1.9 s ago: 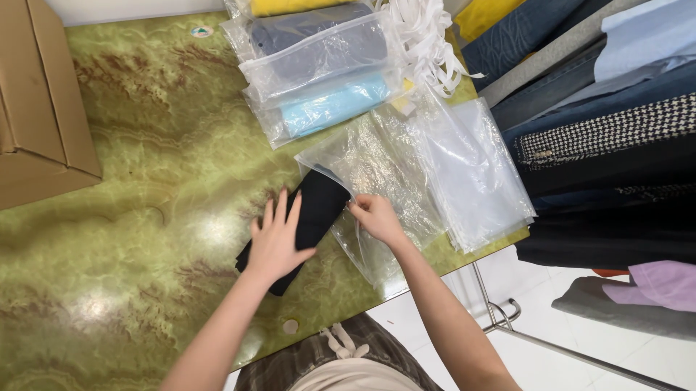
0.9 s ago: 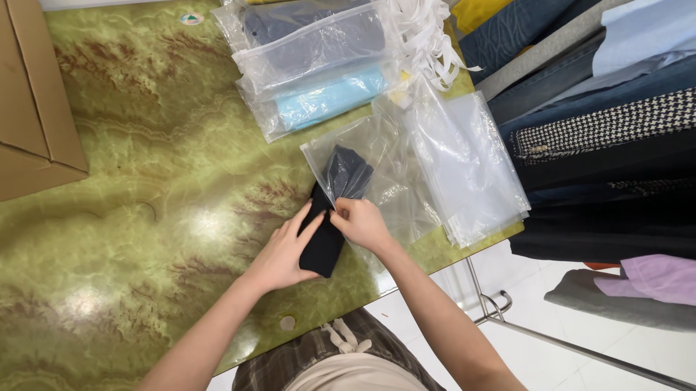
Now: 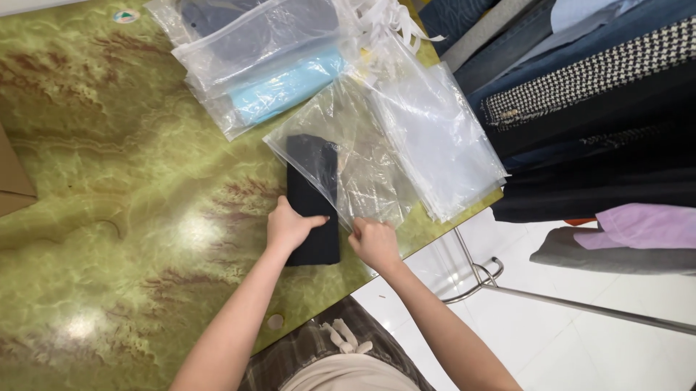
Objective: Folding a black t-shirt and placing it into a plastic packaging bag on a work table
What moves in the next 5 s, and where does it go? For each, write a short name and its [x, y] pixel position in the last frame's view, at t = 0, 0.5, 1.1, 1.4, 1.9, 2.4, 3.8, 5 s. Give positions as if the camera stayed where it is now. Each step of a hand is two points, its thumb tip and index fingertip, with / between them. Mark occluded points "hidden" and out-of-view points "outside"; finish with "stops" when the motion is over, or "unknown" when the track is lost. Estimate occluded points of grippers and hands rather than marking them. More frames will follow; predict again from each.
folded black t-shirt: [313, 199] [331, 170] [377, 169] [373, 177] [373, 177] [373, 177] [307, 222] [299, 217]
clear plastic zip bag: [350, 160] [360, 159] [383, 174] [379, 180] [369, 182] [327, 186] [317, 204] [308, 204]
left hand: [325, 222]/[293, 208] [343, 183]/[314, 177] [375, 184]/[356, 178] [303, 140]/[300, 143] [312, 131]/[312, 135] [246, 197]/[247, 203] [244, 256]/[246, 216] [257, 236]/[241, 207]
right hand: [354, 237]/[361, 239] [362, 232]/[372, 241] [341, 238]/[356, 244] [343, 247]/[355, 252] [338, 254]/[351, 256] [298, 249]/[320, 242] [279, 261]/[295, 264] [246, 279]/[265, 286]

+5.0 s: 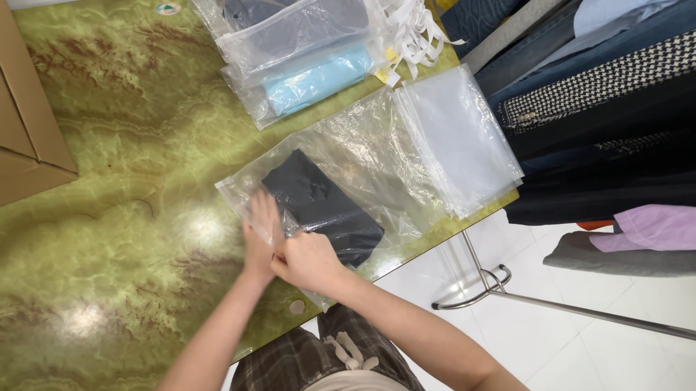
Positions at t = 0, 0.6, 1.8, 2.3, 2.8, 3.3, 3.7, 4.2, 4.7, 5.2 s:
folded black t-shirt: [323, 207] [337, 197] [346, 181] [357, 178] [362, 166] [360, 170] [355, 169] [376, 157] [397, 134] [382, 147]
clear plastic zip bag: [335, 193] [339, 190] [345, 182] [344, 184] [343, 180] [338, 183] [333, 186] [329, 189] [346, 191] [338, 192]
left hand: [283, 223]/[269, 195] [348, 230]/[314, 192] [325, 195]/[303, 161] [362, 183]/[332, 149] [362, 178]/[341, 147] [334, 230]/[349, 194] [342, 231]/[338, 197] [375, 206]/[365, 181] [408, 171]/[399, 159] [261, 228]/[269, 223]
right hand: [275, 261]/[294, 269] [282, 259]/[296, 264] [252, 185]/[256, 191] [235, 193]/[241, 202] [240, 216]/[251, 199] [294, 281]/[313, 279] [302, 288]/[305, 295] [300, 302]/[306, 306] [317, 302]/[323, 305] [287, 298]/[301, 308]

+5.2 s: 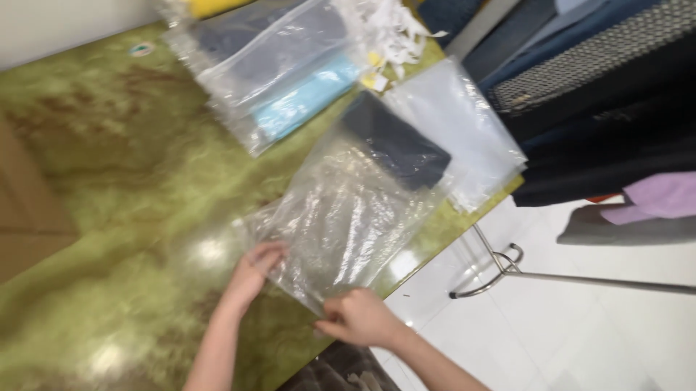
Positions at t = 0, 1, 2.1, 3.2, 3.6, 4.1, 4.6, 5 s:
clear plastic zip bag: [350, 204] [319, 226] [313, 219] [315, 220] [313, 214] [317, 217] [316, 224] [317, 224]
left hand: [279, 252]/[285, 245] [197, 226]/[199, 231] [228, 244]/[197, 228] [294, 215]/[272, 188] [295, 208]/[274, 181] [295, 211]/[274, 183] [225, 235]/[205, 211] [211, 230]/[194, 220]
right hand: [318, 321]/[334, 328] [327, 212]/[338, 185] [281, 322]/[286, 282] [313, 188]/[323, 158] [326, 198]/[334, 167] [370, 243]/[379, 214] [382, 290]/[373, 255] [357, 295]/[343, 267]

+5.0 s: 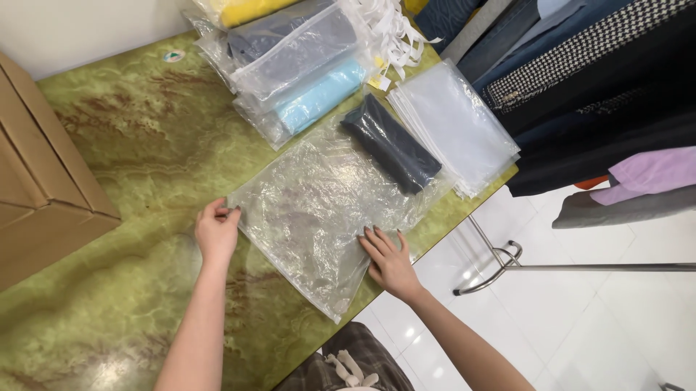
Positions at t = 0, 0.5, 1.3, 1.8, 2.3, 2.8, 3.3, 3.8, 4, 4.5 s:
folded black t-shirt: [390, 143] [390, 143] [390, 143] [390, 143] [398, 151] [396, 157] [387, 225] [385, 221] [377, 224] [305, 232]
clear plastic zip bag: [335, 202] [333, 200] [371, 164] [432, 117] [426, 132] [423, 137] [401, 187] [381, 194] [369, 200] [292, 206]
left hand: [239, 211]/[223, 203] [267, 242]/[250, 245] [360, 181]/[365, 185] [373, 102]/[353, 83] [383, 104]/[365, 91] [385, 112]/[363, 112] [362, 217]/[345, 227] [352, 207]/[338, 211] [337, 223]/[327, 224] [236, 235]/[232, 236]
right hand: [374, 265]/[361, 239] [360, 263]/[352, 251] [407, 229]/[405, 210] [492, 140]/[477, 140] [488, 137]/[483, 149] [456, 165]/[460, 173] [458, 194]/[447, 189] [424, 163]/[429, 163] [413, 165]/[416, 172] [339, 175]/[342, 178]

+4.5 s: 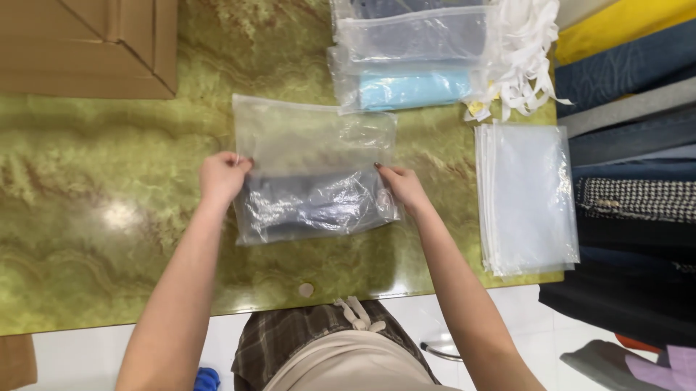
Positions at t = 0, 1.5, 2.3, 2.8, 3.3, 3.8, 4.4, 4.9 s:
folded black t-shirt: [315, 203] [306, 191] [309, 199] [309, 195] [311, 192] [310, 195] [352, 163] [432, 8]
clear plastic zip bag: [315, 172] [312, 177] [307, 189] [309, 192] [310, 190] [308, 191] [349, 158] outside
left hand: [251, 166]/[248, 164] [229, 221]/[231, 219] [235, 192]/[207, 174] [285, 202]/[274, 171] [283, 196]/[272, 167] [245, 193]/[217, 187] [285, 151]/[277, 168] outside
right hand: [375, 170]/[377, 175] [382, 203]/[385, 198] [372, 173]/[391, 166] [341, 176]/[344, 155] [339, 174]/[348, 149] [374, 178]/[394, 172] [441, 145]/[450, 136] outside

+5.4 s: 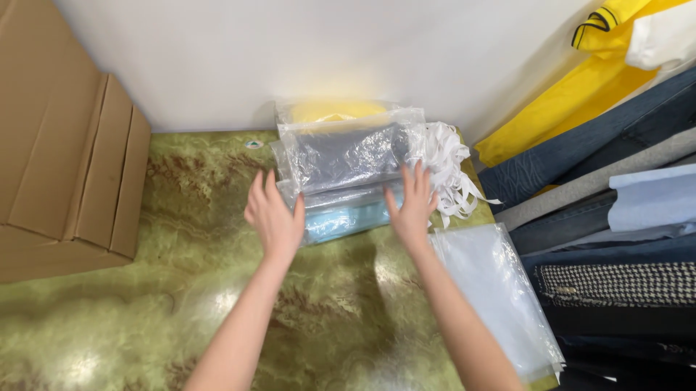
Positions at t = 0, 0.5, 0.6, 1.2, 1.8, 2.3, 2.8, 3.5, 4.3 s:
left hand: [299, 199]/[270, 173] [312, 331]/[293, 306] [313, 333]/[294, 309] [312, 371]/[291, 339] outside outside outside unknown
right hand: [384, 190]/[401, 166] [355, 315]/[364, 290] [355, 319]/[365, 293] [354, 367]/[363, 333] outside outside unknown

